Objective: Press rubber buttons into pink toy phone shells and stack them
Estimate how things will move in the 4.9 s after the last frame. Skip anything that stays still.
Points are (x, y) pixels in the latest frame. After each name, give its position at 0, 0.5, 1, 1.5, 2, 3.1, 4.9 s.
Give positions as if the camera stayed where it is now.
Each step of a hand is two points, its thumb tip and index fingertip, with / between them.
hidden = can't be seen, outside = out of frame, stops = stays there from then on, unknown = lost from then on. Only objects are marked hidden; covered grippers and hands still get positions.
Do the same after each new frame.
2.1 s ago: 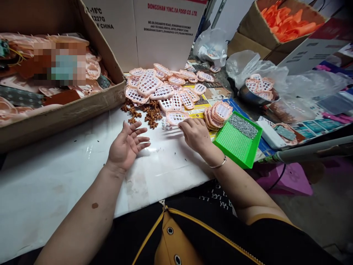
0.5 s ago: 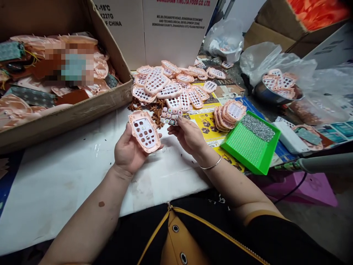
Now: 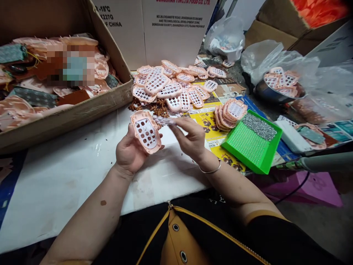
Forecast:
pink toy phone shell: (146, 132) (146, 134) (146, 135) (102, 121) (101, 123) (126, 127) (236, 103)
white rubber keypad: (165, 121) (145, 132) (146, 132) (105, 123) (102, 124) (126, 127) (236, 103)
left hand: (133, 122)/(148, 118) (138, 126)/(150, 123) (138, 126)/(147, 119) (81, 116)/(99, 102) (78, 117)/(102, 114) (112, 121)/(125, 112) (236, 88)/(225, 94)
right hand: (170, 127)/(163, 122) (154, 149)/(148, 140) (151, 158)/(142, 139) (157, 133)/(155, 128) (160, 124)/(160, 125) (142, 158)/(138, 143) (256, 88)/(248, 97)

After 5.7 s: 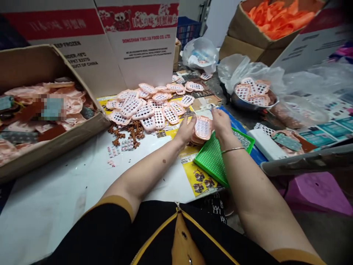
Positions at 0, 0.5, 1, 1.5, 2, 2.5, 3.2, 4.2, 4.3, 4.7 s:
pink toy phone shell: (143, 113) (145, 111) (156, 108) (126, 149) (74, 155) (84, 155) (103, 158) (87, 157) stops
left hand: (198, 113)/(194, 112) (130, 163)/(128, 154) (122, 162)/(119, 153) (128, 166)/(104, 146) (56, 162)/(71, 146) (48, 153)/(77, 140) (87, 164)/(106, 148) (62, 163)/(86, 148) (60, 162)/(85, 145) (62, 165)/(86, 144)
right hand: (212, 106)/(208, 114) (150, 112)/(153, 105) (162, 103)/(162, 101) (127, 146)/(132, 137) (126, 155)/(126, 155) (117, 161)/(118, 163) (107, 172)/(106, 172) (126, 146)/(129, 143) (132, 146)/(132, 143) (133, 143)/(131, 141)

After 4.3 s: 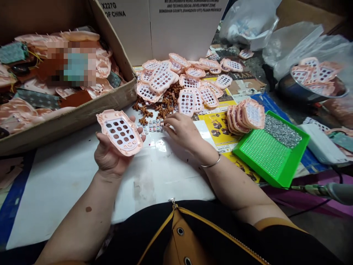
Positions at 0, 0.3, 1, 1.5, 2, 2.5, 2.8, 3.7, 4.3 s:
pink toy phone shell: (120, 132) (119, 132) (130, 139) (126, 145) (123, 150) (135, 142) (135, 142) (273, 95) (251, 107)
white rubber keypad: (156, 124) (153, 123) (160, 125) (150, 135) (151, 122) (137, 135) (136, 138) (275, 92) hidden
left hand: (98, 131)/(119, 115) (99, 134)/(119, 114) (117, 145)/(132, 116) (96, 151)/(126, 113) (89, 155)/(124, 116) (121, 140)/(135, 121) (131, 145)/(140, 121) (125, 135)/(145, 123) (124, 134)/(142, 123)
right hand: (163, 125)/(162, 122) (164, 122)/(159, 120) (175, 121)/(161, 121) (153, 140)/(145, 121) (157, 125)/(151, 126) (152, 146)/(138, 139) (145, 155)/(137, 143) (268, 105)/(262, 97) (253, 107)/(242, 93)

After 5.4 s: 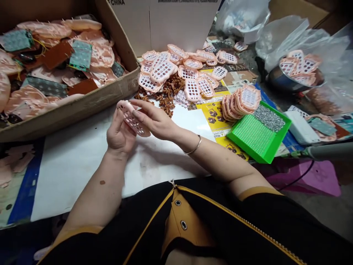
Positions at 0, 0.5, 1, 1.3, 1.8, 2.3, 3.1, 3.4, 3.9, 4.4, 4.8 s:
pink toy phone shell: (133, 119) (110, 120) (119, 122) (130, 125) (130, 124) (134, 125) (143, 132) (144, 132) (142, 130) (140, 129) (136, 125)
white rubber keypad: hidden (141, 116) (159, 124) (167, 127) (168, 134) (169, 117) (143, 127) (146, 127) (142, 129) (140, 129) (136, 125)
left hand: (123, 109)/(130, 103) (84, 101)/(111, 96) (93, 101)/(127, 102) (113, 106)/(131, 109) (104, 101)/(138, 108) (109, 102)/(140, 105) (119, 108)/(148, 112) (118, 109)/(144, 111) (119, 107)/(150, 113) (116, 108)/(148, 112) (111, 105)/(145, 111)
right hand: (129, 116)/(122, 106) (138, 110)/(131, 107) (151, 116)/(149, 118) (172, 116)/(167, 114) (175, 134)/(166, 131) (171, 112)/(174, 117) (152, 128)/(145, 128) (155, 125)/(149, 126) (149, 137)/(141, 129) (144, 152)/(139, 129) (144, 145)/(134, 136)

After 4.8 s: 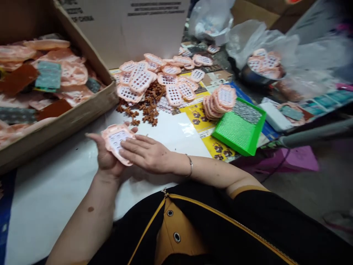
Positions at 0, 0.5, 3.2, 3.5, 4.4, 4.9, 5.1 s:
pink toy phone shell: (119, 142) (151, 120) hidden (165, 141) (169, 139) (147, 151) (107, 179)
white rubber keypad: (119, 141) (151, 120) hidden (165, 141) (169, 139) (147, 151) (107, 179)
clear plastic tub of buttons: (295, 88) (295, 88) (309, 48) (247, 71) outside (335, 214) (204, 170)
left hand: (88, 126)/(127, 126) (115, 131)/(141, 124) unknown
right hand: (131, 160)/(120, 152) (154, 140)/(145, 131) (321, 66)/(315, 68) (260, 85)/(259, 87) outside outside (243, 187)/(237, 190)

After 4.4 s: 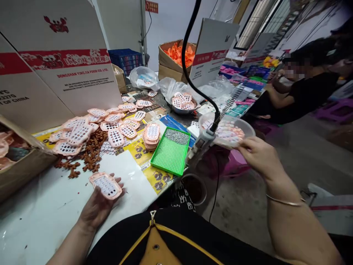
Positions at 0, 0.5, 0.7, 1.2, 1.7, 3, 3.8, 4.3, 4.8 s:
pink toy phone shell: (106, 185) (63, 213) outside outside outside outside outside outside outside
white rubber keypad: (106, 185) (63, 213) outside outside outside outside outside outside outside
clear plastic tub of buttons: (226, 131) (201, 223) (116, 218) (78, 210) (86, 206) stops
bunch of white rubber keypads: hidden hidden hidden (77, 209) (88, 199) hidden hidden (62, 180) (62, 180)
left hand: (104, 185)/(110, 174) (38, 218)/(75, 196) outside/(25, 234) outside outside outside outside/(2, 264) outside outside
right hand: (236, 144)/(235, 148) (244, 248)/(235, 249) (145, 220)/(143, 225) (89, 210)/(77, 198) (97, 196)/(82, 193) unknown

